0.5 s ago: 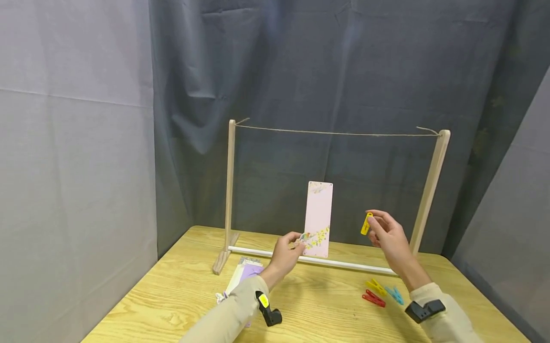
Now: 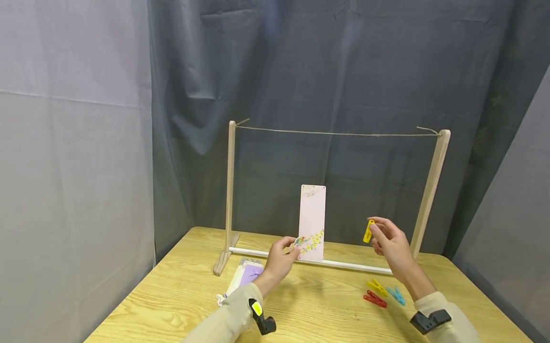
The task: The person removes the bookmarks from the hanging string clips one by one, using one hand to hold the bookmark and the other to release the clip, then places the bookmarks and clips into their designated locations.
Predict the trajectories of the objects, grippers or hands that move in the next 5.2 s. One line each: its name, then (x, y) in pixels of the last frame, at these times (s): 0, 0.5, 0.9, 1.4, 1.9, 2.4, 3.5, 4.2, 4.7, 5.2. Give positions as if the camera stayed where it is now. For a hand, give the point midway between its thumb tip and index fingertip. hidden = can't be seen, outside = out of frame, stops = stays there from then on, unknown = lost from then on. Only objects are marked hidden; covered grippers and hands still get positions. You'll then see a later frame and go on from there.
pink floral bookmark: (312, 223) (307, 231) (307, 235) (297, 241) (280, 253) (268, 268) (256, 292) (255, 300) stops
yellow clothespin: (369, 232) (370, 237) (370, 240) (373, 251) (384, 269) (399, 297) (399, 299) stops
left hand: (307, 243) (303, 251) (303, 254) (293, 260) (274, 273) (260, 286) (250, 301) (249, 303) (248, 306) (249, 308)
right hand: (374, 222) (376, 228) (375, 231) (378, 241) (387, 257) (396, 281) (396, 293) stops

